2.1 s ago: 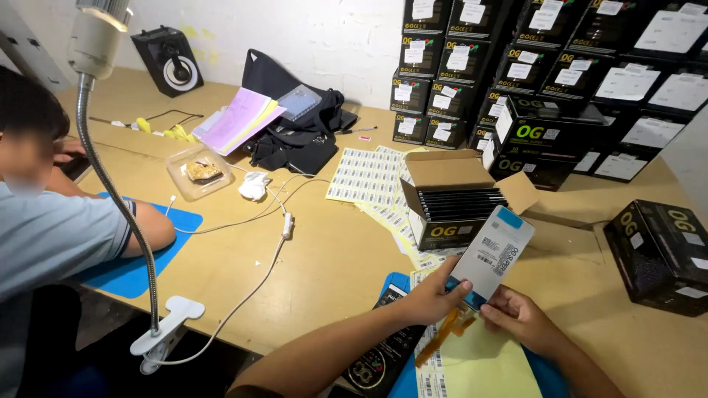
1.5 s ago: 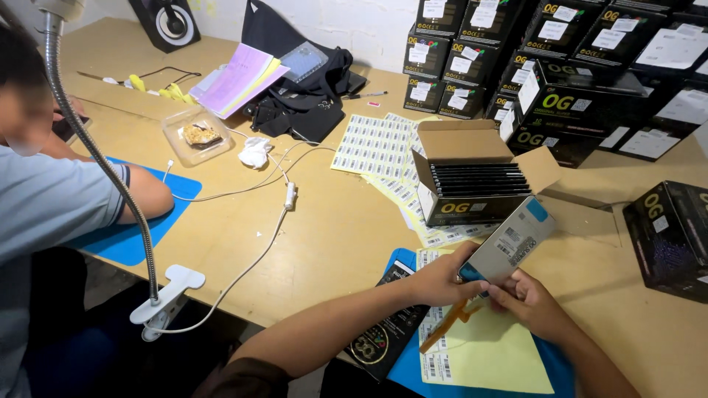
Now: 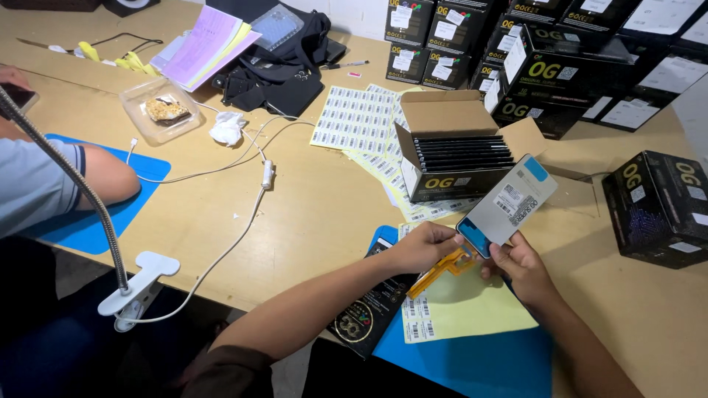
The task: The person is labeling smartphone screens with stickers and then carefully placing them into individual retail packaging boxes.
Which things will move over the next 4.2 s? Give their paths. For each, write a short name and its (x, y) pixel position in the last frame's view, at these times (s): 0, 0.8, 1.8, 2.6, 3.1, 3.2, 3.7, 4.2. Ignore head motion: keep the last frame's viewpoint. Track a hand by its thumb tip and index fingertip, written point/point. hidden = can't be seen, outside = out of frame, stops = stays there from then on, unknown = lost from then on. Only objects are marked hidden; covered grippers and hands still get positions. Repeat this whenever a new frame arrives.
smartphone screen with orange flex cable: (507, 207) (515, 203) (514, 203) (504, 209) (498, 210) (492, 214) (496, 212) (489, 213)
left hand: (469, 236)/(470, 256) (477, 249)/(479, 248) (465, 239)/(462, 206) (467, 232)/(480, 223) (462, 230)/(455, 236) (462, 228)/(453, 232) (467, 234)/(467, 219) (464, 226)/(461, 222)
right hand: (496, 245)/(491, 230) (495, 248)/(494, 222) (496, 245)/(495, 223) (490, 252)/(483, 240) (474, 262)/(473, 249) (468, 264)/(470, 253) (474, 262)/(540, 203) (464, 276)/(457, 264)

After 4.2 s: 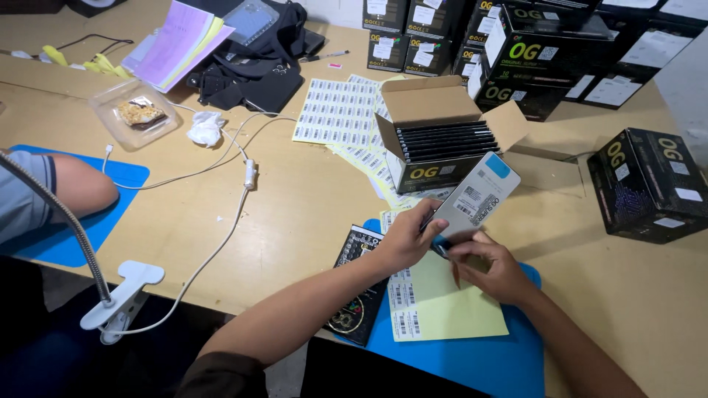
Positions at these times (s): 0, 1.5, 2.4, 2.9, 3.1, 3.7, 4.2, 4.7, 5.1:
smartphone screen with orange flex cable: (473, 201) (475, 236) (499, 227) (543, 215) (536, 215) (520, 215) hidden hidden hidden
flat black OG screen sleeve: (357, 287) (357, 284) (397, 258) (432, 248) (437, 240) (438, 233) (429, 224) (443, 160) (498, 112)
mostly empty yellow sticker sheet: (442, 290) (442, 290) (442, 290) (442, 290) (442, 290) (442, 290) (442, 290) (462, 300) (464, 306)
left hand: (449, 216)/(446, 212) (385, 265)/(386, 236) (394, 310)/(424, 246) (457, 274)/(446, 231) (467, 268)/(448, 216) (471, 264)/(451, 199) (452, 241)/(446, 190) (419, 164)/(401, 143) (477, 118)/(484, 97)
right hand: (452, 266)/(445, 255) (473, 238)/(480, 229) (489, 230)/(556, 202) (541, 213)/(610, 211) (537, 213)/(604, 213) (534, 215)/(585, 208) (470, 246)/(476, 220) (464, 272)/(455, 239) (463, 274)/(455, 256)

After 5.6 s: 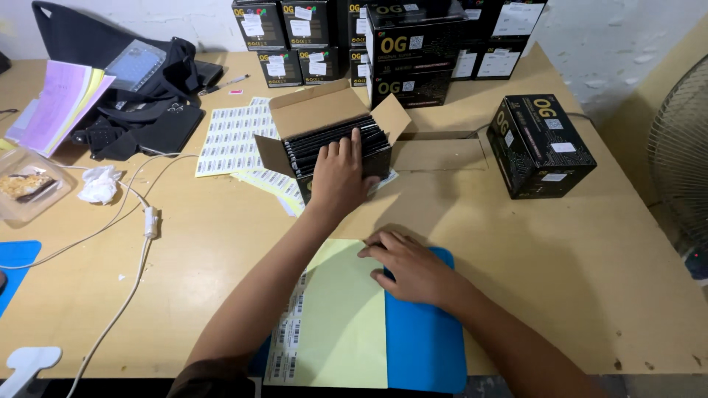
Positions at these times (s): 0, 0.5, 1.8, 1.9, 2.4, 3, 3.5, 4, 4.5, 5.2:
black OG ten-pack box: (337, 155) (334, 155) (338, 234) (334, 231) (334, 233) (327, 235) stops
mostly empty yellow sticker sheet: (332, 315) (365, 293) (185, 210) stops
left hand: (378, 183)/(355, 135) (351, 185)/(347, 149) (291, 267)/(265, 227) (206, 261)/(198, 239) (278, 231)/(256, 196) (243, 240)/(285, 221) (305, 261)/(300, 232) (305, 261)/(301, 231) (306, 257)/(299, 231) (311, 273)/(297, 237)
right hand: (373, 273)/(365, 257) (403, 235)/(392, 225) (392, 219)/(387, 193) (378, 227)/(381, 191) (380, 228)/(381, 186) (400, 243)/(385, 229) (369, 250)/(377, 243) (369, 243)/(378, 242) (365, 241)/(376, 242) (370, 240)/(379, 251)

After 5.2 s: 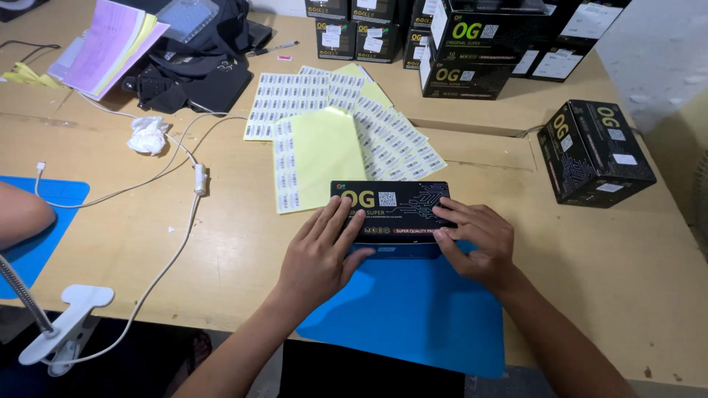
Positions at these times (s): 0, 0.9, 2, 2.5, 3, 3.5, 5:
mostly empty yellow sticker sheet: (319, 158) (319, 158) (319, 158) (319, 158) (319, 158) (319, 158) (181, 182)
left hand: (373, 251)/(364, 215) (393, 293)/(383, 253) (381, 284)/(383, 244) (351, 273)/(352, 256) (354, 237)/(349, 230) (354, 232)/(350, 227) (206, 205)/(204, 189)
right hand: (436, 226)/(442, 239) (409, 248)/(389, 193) (395, 191)/(386, 188) (394, 240)/(375, 189) (385, 247)/(382, 198) (390, 241)/(381, 194) (402, 254)/(383, 184)

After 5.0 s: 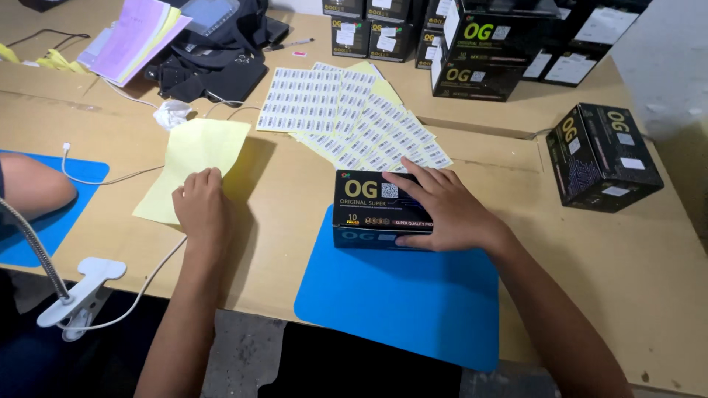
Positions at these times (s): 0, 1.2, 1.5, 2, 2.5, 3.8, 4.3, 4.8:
black OG ten-pack box: (393, 208) (412, 176) (495, 21) outside outside stops
mostly empty yellow sticker sheet: (194, 168) (346, 143) (358, 145) (371, 152) (374, 157) (378, 183) (384, 162) (382, 170)
left hand: (217, 192)/(215, 177) (322, 157)/(320, 123) (334, 162)/(329, 129) (344, 175)/(341, 148) (349, 176)/(346, 151) (372, 215)/(371, 181) unknown
right hand: (402, 247)/(387, 178) (397, 218)/(409, 149) (475, 63)/outside outside (502, 11)/outside (408, 188)/(406, 167) stops

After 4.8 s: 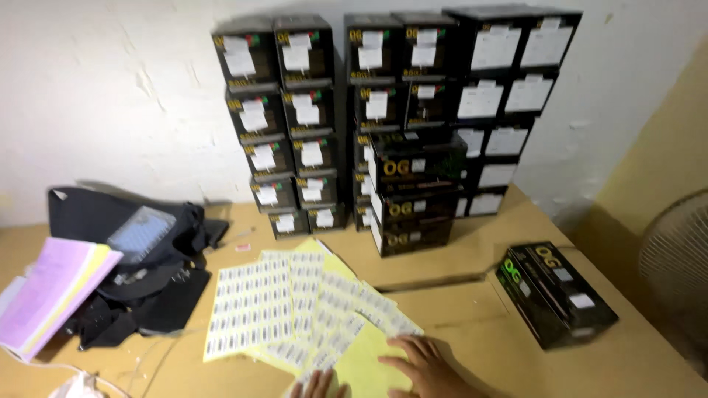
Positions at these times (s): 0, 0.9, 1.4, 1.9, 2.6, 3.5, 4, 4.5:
mostly empty yellow sticker sheet: (360, 363) (374, 396) outside outside outside outside outside outside
black OG ten-pack box with white sticker on lid: (554, 294) (552, 290) (449, 361) (482, 368) outside outside (439, 384) (426, 385)
left hand: (333, 397)/(343, 379) outside outside outside outside outside/(384, 390) outside/(351, 380) outside
right hand: (389, 388)/(380, 356) (557, 320)/(607, 305) outside/(500, 345) outside/(523, 332) outside/(545, 378) outside/(500, 385) outside/(473, 364) outside/(429, 363)

